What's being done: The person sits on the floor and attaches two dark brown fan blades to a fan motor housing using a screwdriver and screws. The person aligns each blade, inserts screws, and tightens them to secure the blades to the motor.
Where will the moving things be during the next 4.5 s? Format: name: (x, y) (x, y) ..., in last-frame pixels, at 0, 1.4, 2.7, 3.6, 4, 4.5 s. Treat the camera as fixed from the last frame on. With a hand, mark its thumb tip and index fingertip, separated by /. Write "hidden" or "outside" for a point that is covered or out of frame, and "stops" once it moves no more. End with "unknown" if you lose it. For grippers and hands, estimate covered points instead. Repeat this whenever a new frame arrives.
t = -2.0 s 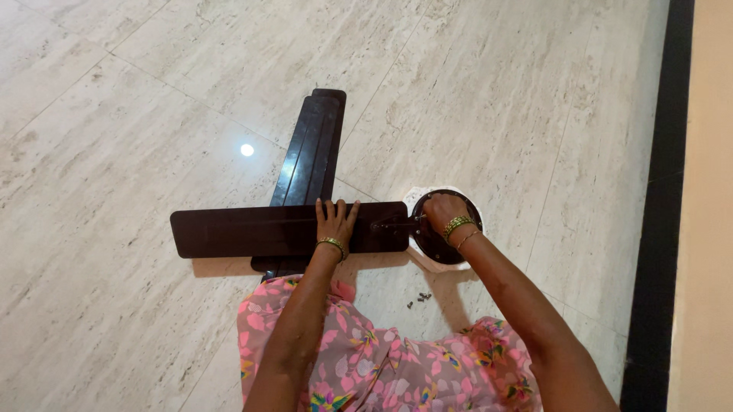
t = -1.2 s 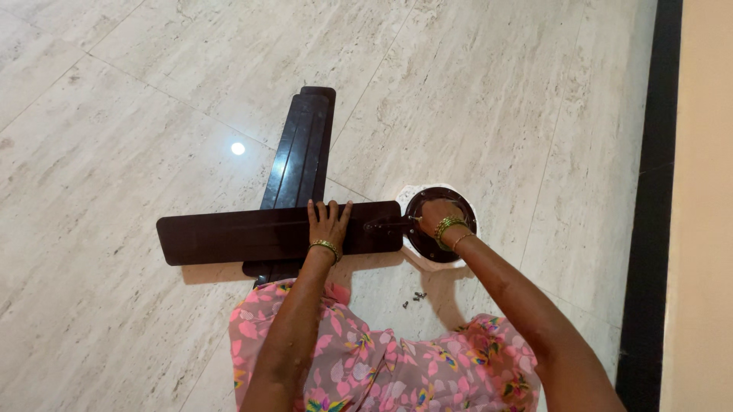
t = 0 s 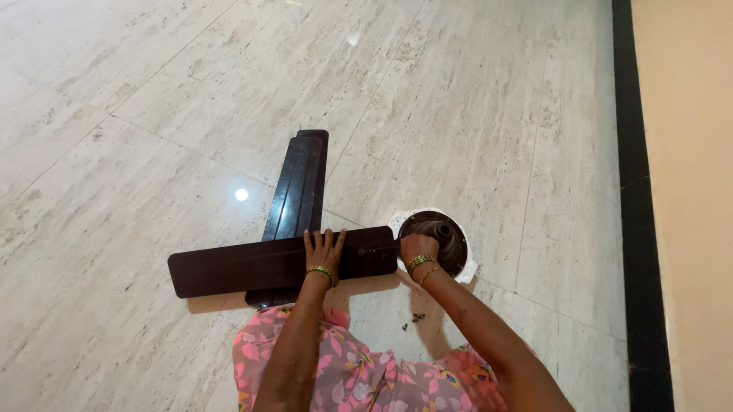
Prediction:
dark brown fan blade: (283, 262) (319, 205) (394, 145) (424, 139) (425, 137) (448, 137)
dark brown fan motor housing on white foam base: (434, 245) (441, 252) (453, 237) stops
yellow-handled screwdriver: (403, 245) (472, 287) (466, 281) (488, 245) (483, 252) (477, 264)
left hand: (332, 282)/(345, 226) (336, 222)/(359, 195) (422, 251)/(404, 204) (431, 279)/(404, 234) (432, 279)/(404, 229) (418, 280)/(403, 224)
right hand: (410, 243)/(411, 250) (462, 284)/(475, 274) (447, 273)/(452, 283) (482, 235)/(486, 231) (475, 243)/(474, 244) (469, 256)/(470, 261)

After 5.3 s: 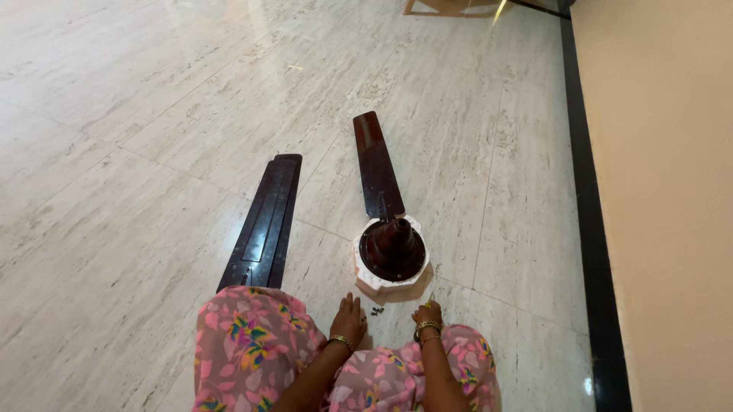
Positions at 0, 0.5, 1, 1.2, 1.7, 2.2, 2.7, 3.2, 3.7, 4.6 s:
dark brown fan motor housing on white foam base: (392, 251) (392, 251) (392, 251) (392, 251) (392, 251) (392, 251) (392, 251) (392, 251) (392, 251) (379, 271)
yellow-handled screwdriver: (428, 304) (413, 309) (403, 315) (398, 318) (394, 334) (395, 331) hidden hidden hidden (401, 333)
left hand: (368, 314)/(359, 292) (381, 352)/(380, 352) (389, 350)/(374, 356) (381, 352)/(369, 353) (371, 342)/(374, 336) (372, 343)/(375, 333) (356, 325)/(356, 319) (355, 344)/(359, 331) (354, 344)/(355, 333) (358, 312)/(345, 279)
right hand: (419, 301)/(424, 296) (410, 292)/(418, 283) (400, 302)/(407, 292) (396, 303)/(405, 299) (397, 319)/(410, 316) (396, 313)/(414, 311) (389, 313)/(389, 307) (376, 321)/(379, 320) (373, 321)/(372, 315) (417, 301)/(412, 290)

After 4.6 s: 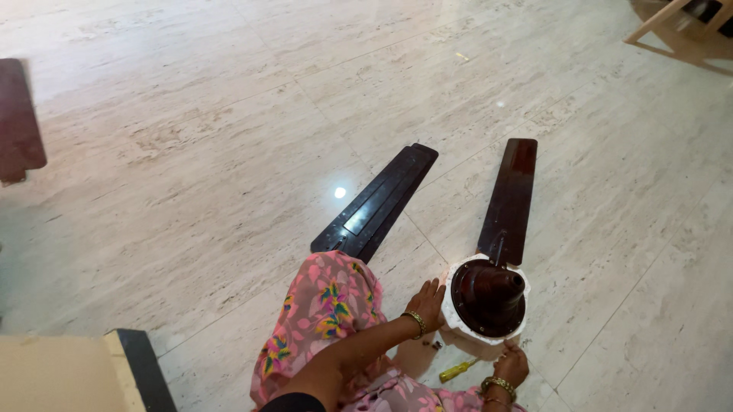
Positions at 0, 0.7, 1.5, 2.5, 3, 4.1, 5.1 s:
dark brown fan blade: (510, 201) (536, 182) (582, 236) stops
dark brown fan blade: (372, 204) (372, 204) (372, 204) (372, 204) (372, 204) (372, 204) (392, 205)
dark brown fan motor housing on white foam base: (487, 299) (502, 288) (492, 287) (500, 285) stops
left hand: (440, 322)/(443, 284) (476, 332)/(462, 275) (447, 299)/(464, 252) (427, 282)/(442, 289) (417, 279)/(432, 283) (416, 262)/(421, 269) (397, 249)/(364, 213)
right hand: (509, 348)/(508, 334) (540, 294)/(536, 304) (517, 312)/(510, 325) (424, 319)/(427, 314) (415, 332)/(418, 326) (412, 330)/(415, 325) (475, 359)/(476, 353)

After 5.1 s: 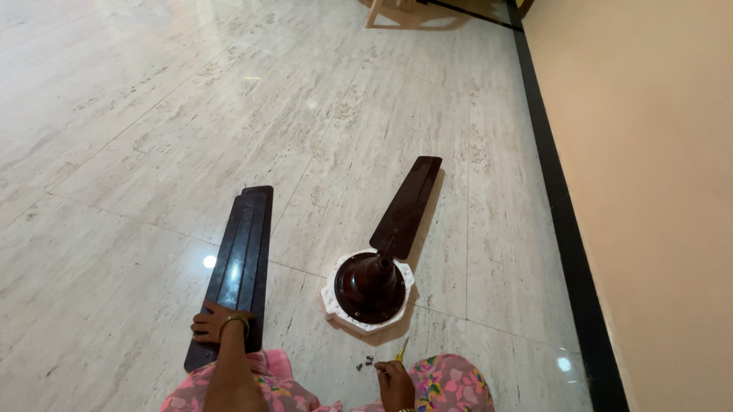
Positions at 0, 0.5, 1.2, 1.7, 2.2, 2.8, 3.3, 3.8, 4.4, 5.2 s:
dark brown fan blade: (408, 207) (408, 207) (408, 207) (408, 207) (408, 207) (408, 207) (408, 207) (407, 209) (420, 208) (449, 242)
dark brown fan blade: (228, 275) (237, 275) (231, 238) (251, 272) (281, 296) (253, 300) (198, 334) (188, 335) (202, 328) (184, 322)
left hand: (257, 315)/(199, 303) (262, 313)/(203, 307) (258, 276)/(255, 280) (277, 297)/(289, 293) (288, 309)/(302, 310) (303, 321)/(305, 315) (290, 327)/(288, 320) (288, 326)/(281, 328) (272, 319)/(270, 324) (258, 317)/(257, 313)
right hand: (378, 369)/(377, 363) (378, 370)/(377, 364) (379, 371)/(374, 367) (345, 369)/(358, 346) (348, 341)/(349, 348) (377, 312)/(380, 335) (397, 328)/(409, 315) (410, 273)/(410, 265) (411, 265)/(409, 261) (408, 299)/(412, 296)

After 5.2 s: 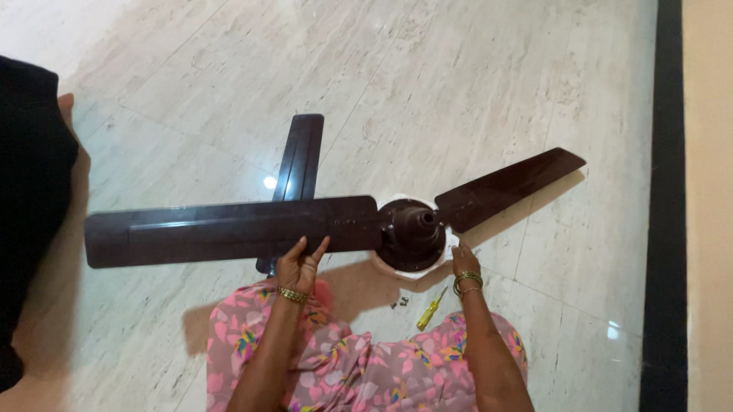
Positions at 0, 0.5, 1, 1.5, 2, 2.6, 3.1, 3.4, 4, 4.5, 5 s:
dark brown fan blade: (508, 189) (503, 190) (503, 190) (503, 190) (478, 168) (460, 168) stops
dark brown fan blade: (234, 231) (222, 246) (210, 197) (207, 197) (227, 193) (221, 213) (236, 208) (245, 209) (246, 206) (250, 208) (251, 210)
dark brown fan motor housing on white foam base: (411, 236) (405, 234) (405, 234) (405, 234) (407, 243) (394, 244) stops
small metal screw: hidden hidden hidden hidden hidden (362, 318) (359, 317) (355, 313) (372, 271) (376, 232) (373, 230)
left hand: (301, 237)/(301, 233) (278, 233)/(279, 228) (269, 212)/(274, 206) (260, 201)/(265, 197) (270, 204)/(277, 200) (265, 221)/(269, 219) (274, 219)/(278, 218) (278, 219)/(283, 219) stops
right hand: (451, 241)/(456, 239) (417, 293)/(416, 284) (365, 275)/(372, 266) (359, 226)/(362, 210) (366, 249)/(361, 233) (364, 319)/(361, 316) (359, 320)/(358, 314) (356, 317)/(353, 310) (374, 274)/(375, 268) (378, 233)/(378, 228) (375, 228)/(373, 227)

